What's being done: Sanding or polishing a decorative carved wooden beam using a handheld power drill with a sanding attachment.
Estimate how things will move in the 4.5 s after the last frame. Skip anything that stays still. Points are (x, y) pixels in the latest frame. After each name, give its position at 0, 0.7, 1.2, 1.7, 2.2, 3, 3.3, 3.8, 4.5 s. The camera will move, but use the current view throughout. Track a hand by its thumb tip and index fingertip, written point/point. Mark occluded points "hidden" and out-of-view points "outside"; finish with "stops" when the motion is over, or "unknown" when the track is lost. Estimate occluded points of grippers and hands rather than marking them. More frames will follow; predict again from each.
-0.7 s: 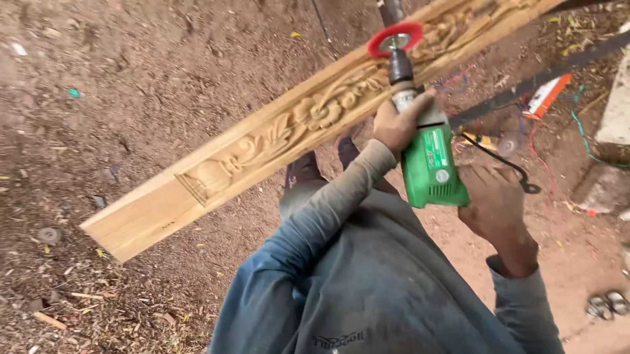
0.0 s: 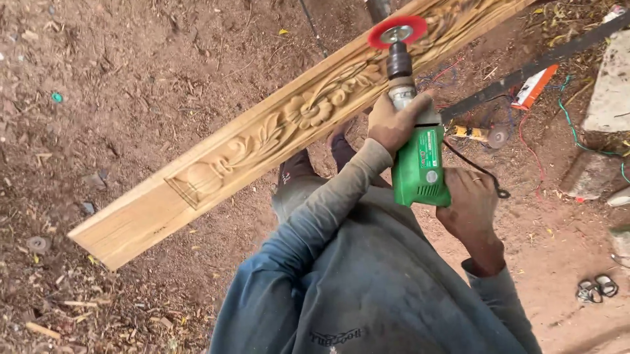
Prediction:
green power drill with red sanding wheel: (414, 133) (406, 138) (392, 151) (436, 141) (438, 135) (438, 135) (427, 128) (420, 134) (414, 137)
left hand: (426, 95)/(407, 105) (409, 100)/(404, 108) (402, 118)/(393, 116) (447, 108)/(435, 106) (452, 101)/(438, 105) (453, 104)/(431, 109) (451, 95)/(433, 103) (435, 95)/(413, 104) (426, 98)/(405, 106)
right hand: (446, 199)/(444, 173) (451, 198)/(444, 173) (443, 201)/(438, 179) (469, 199)/(466, 177) (468, 201)/(467, 176) (458, 197)/(458, 180) (457, 195)/(456, 176) (451, 197)/(451, 170) (445, 195)/(443, 175)

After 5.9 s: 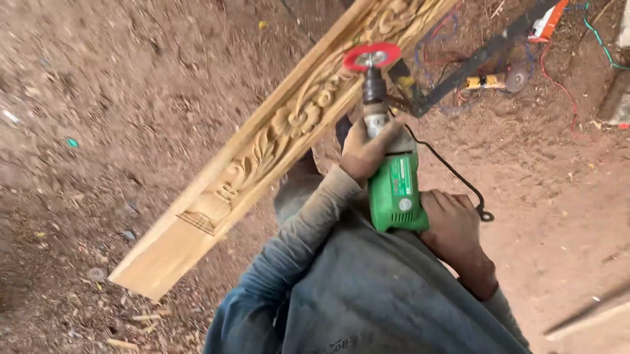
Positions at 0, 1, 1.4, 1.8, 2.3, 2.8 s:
green power drill with red sanding wheel: (390, 155) (380, 147) (382, 153) (385, 158) (385, 170) (429, 144)
left hand: (392, 118)/(387, 117) (391, 118)/(381, 115) (388, 118)/(384, 118) (387, 128)/(385, 127) (376, 137)/(380, 133) (447, 110)/(432, 110)
right hand: (417, 222)/(417, 199) (417, 217)/(416, 195) (421, 213)/(420, 194) (443, 219)/(433, 195) (452, 225)/(435, 205) (437, 215)/(451, 182)

